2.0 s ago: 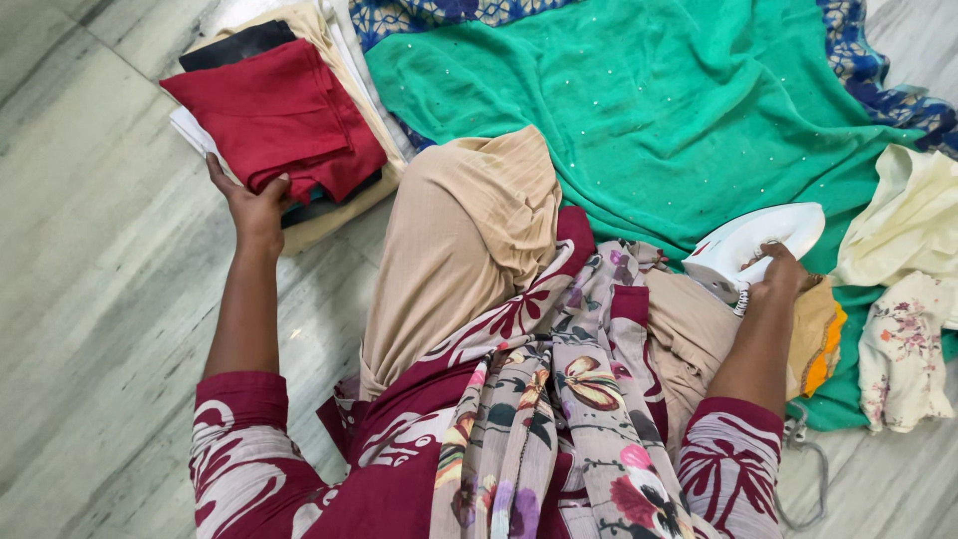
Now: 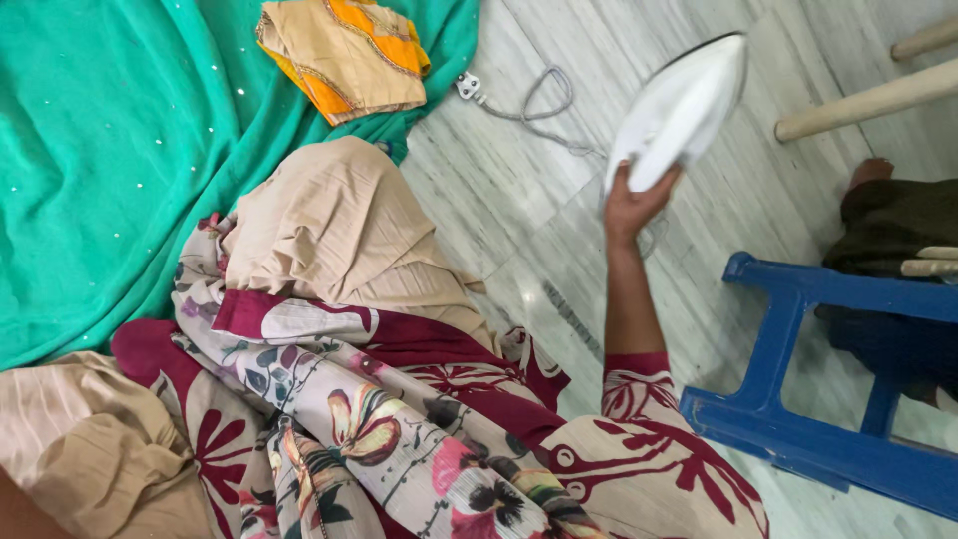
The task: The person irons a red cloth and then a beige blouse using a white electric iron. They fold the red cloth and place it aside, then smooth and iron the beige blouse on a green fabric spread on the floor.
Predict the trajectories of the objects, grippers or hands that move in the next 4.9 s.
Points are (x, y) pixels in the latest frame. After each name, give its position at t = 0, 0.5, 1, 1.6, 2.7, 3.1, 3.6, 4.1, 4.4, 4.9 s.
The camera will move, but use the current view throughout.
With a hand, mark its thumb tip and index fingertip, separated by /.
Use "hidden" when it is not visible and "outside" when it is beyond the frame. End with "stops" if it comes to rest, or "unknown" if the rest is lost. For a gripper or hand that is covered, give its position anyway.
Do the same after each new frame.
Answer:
white electric iron: (678, 112) (501, 118) (500, 157) (440, 177) stops
beige blouse with orange lining: (341, 57) (341, 57) (341, 57) (339, 74) (93, 207) (54, 214) outside outside outside outside
right hand: (627, 163)/(671, 156) (492, 154)/(516, 145) (486, 206)/(515, 198) (333, 125)/(332, 74) (177, 107)/(169, 92) (131, 95)/(121, 80) (174, 125)/(145, 86) (82, 1)/(62, 14) outside outside

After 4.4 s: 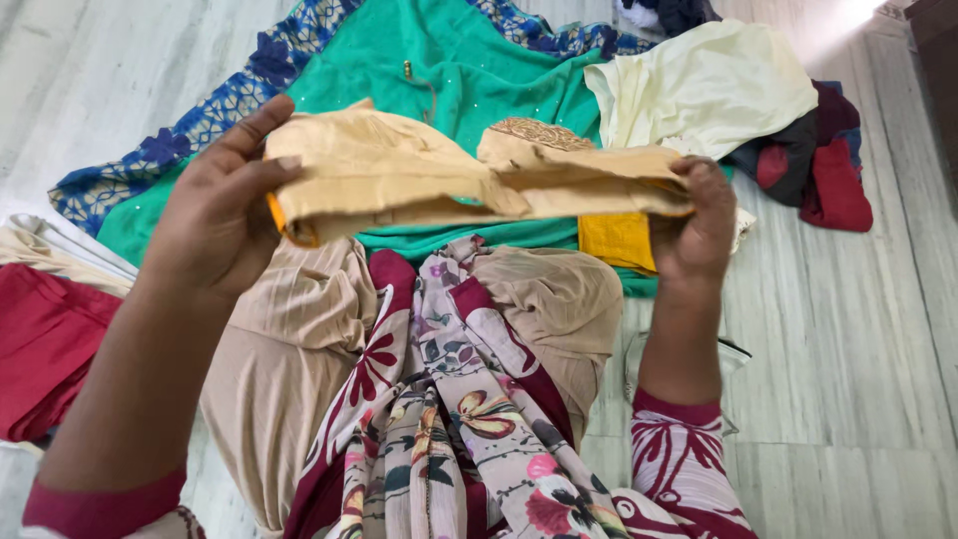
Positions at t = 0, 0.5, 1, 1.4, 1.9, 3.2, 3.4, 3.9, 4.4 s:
beige blouse with orange lining: (472, 177) (455, 146) (433, 158) (421, 165) (433, 196) (467, 199) (470, 199) (475, 196) (462, 185)
left hand: (292, 167)/(293, 105) (314, 93)/(312, 58) (319, 65)/(309, 24) (345, 191)/(342, 168) (354, 227)/(347, 221) (448, 251)/(419, 175) (447, 252)/(419, 174) (451, 235)/(420, 169) (301, 98)/(288, 93)
right hand: (705, 172)/(687, 169) (624, 92)/(619, 78) (677, 15)/(686, 3) (525, 180)/(520, 176) (523, 208)/(531, 201) (447, 17)/outside outside (525, 22)/outside (556, 79)/(566, 74)

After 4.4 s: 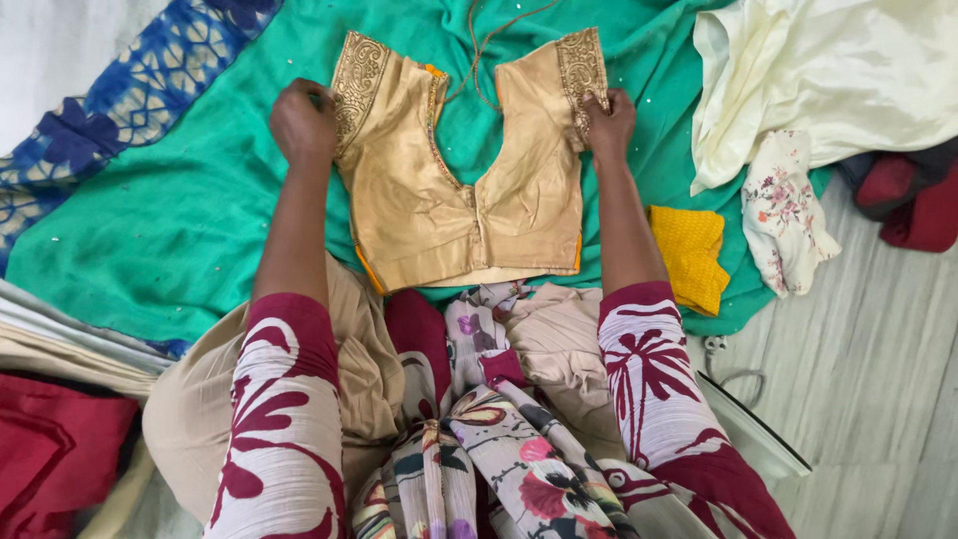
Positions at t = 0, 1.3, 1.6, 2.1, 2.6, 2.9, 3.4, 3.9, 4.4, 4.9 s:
white electric iron: (748, 434) (748, 434) (748, 434) (890, 518) (771, 452) (777, 373) (530, 210) (516, 192) (514, 185) (535, 192)
beige blouse with orange lining: (470, 192) (454, 180) (447, 188) (431, 203) stops
left hand: (324, 91)/(311, 84) (434, 151)/(400, 85) (481, 285)/(483, 230) (455, 307)/(462, 279) (450, 297)/(444, 270) (464, 290)/(459, 261) (462, 291)/(467, 256) (475, 294)/(469, 255) stops
right hand: (584, 99)/(593, 95) (508, 227)/(521, 174) (500, 254)/(505, 208) (768, 462)/(809, 464) (709, 439)/(727, 446) (733, 378)/(748, 375) (526, 205)/(544, 176) (512, 214)/(525, 173) (517, 200)/(524, 156) (538, 206)/(548, 165)

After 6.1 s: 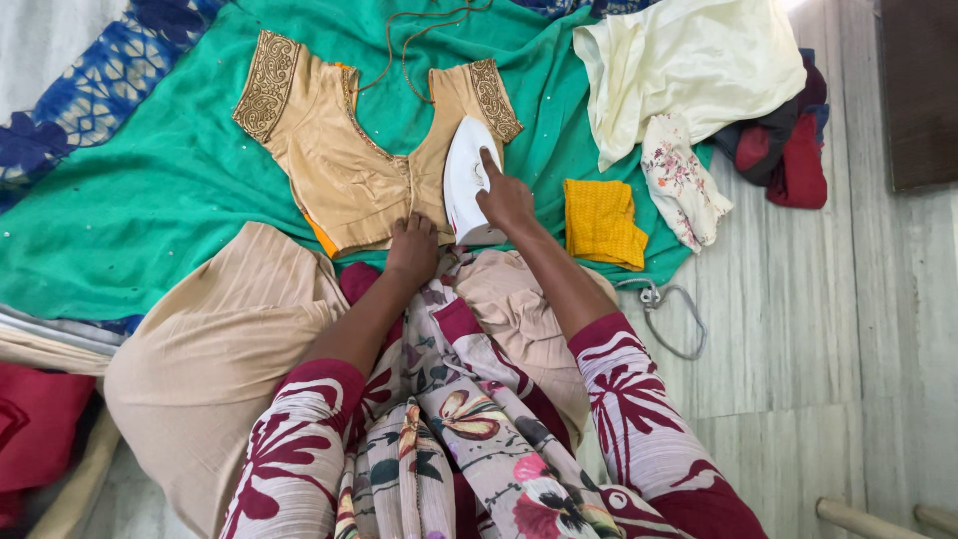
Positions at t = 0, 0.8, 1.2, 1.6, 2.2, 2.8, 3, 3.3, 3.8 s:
white electric iron: (473, 180) (480, 92) (472, 172) (466, 172) (459, 87) (481, 186) (484, 185) (495, 145) (516, 107)
right hand: (483, 194)/(487, 145) (490, 104)/(499, 50) (480, 182)/(486, 132) (474, 183)/(482, 133) (467, 96)/(477, 39) (493, 202)/(495, 153) (496, 199)/(500, 150) (506, 156)/(514, 107) (525, 113)/(542, 65)

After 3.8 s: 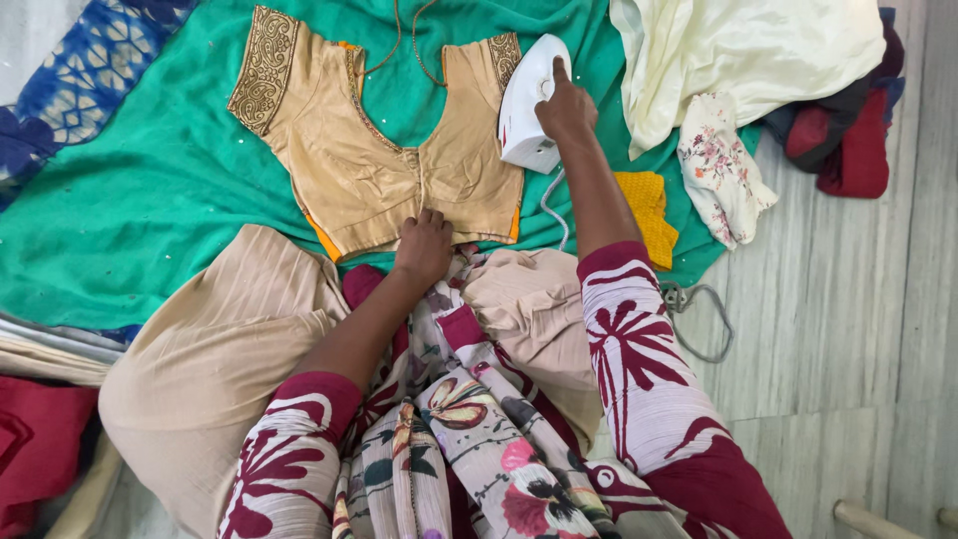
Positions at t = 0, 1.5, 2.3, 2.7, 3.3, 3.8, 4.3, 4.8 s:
white electric iron: (533, 102) (512, 79) (483, 176) (477, 131) (482, 97) (460, 169) (420, 182) (359, 161)
left hand: (448, 248)/(443, 232) (449, 246)/(446, 225) (451, 250)/(444, 228) (450, 248)/(446, 235) (453, 243)/(450, 232) (419, 252)/(410, 229) (386, 268)/(378, 244) (405, 274)/(387, 247)
right hand: (543, 109)/(562, 57) (520, 84)/(539, 22) (488, 188)/(499, 129) (485, 143)/(496, 81) (490, 105)/(502, 39) (476, 185)/(468, 123) (465, 203)/(440, 151) (385, 166)/(372, 109)

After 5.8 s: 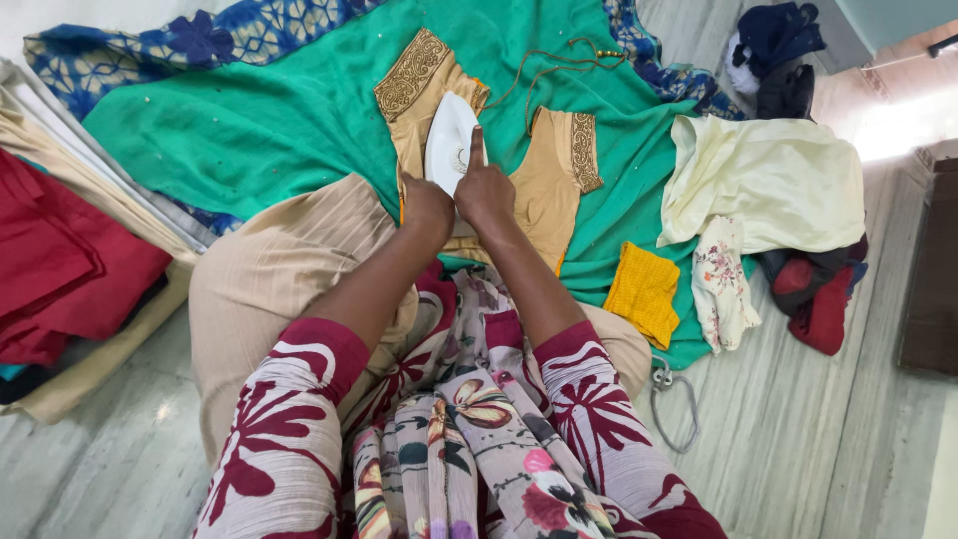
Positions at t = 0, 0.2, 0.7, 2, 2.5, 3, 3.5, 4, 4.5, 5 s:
white electric iron: (454, 150) (453, 145) (457, 143) (440, 132) (428, 161) (424, 107) (425, 169) (409, 147) (414, 137) (418, 133)
left hand: (439, 217)/(435, 203) (423, 196)/(418, 163) (426, 199)/(417, 166) (404, 161)/(397, 133) (392, 167)/(384, 127) (404, 171)/(388, 134) (382, 149)/(365, 117) (377, 152)/(360, 123) (380, 150)/(362, 118) (392, 152)/(384, 122)
right hand: (469, 181)/(485, 124) (468, 166)/(477, 105) (470, 157)/(474, 95) (459, 159)/(448, 90) (443, 188)/(434, 120) (443, 131)/(433, 57) (444, 195)/(430, 126) (443, 177)/(411, 113) (432, 161)/(420, 89) (433, 158)/(433, 89)

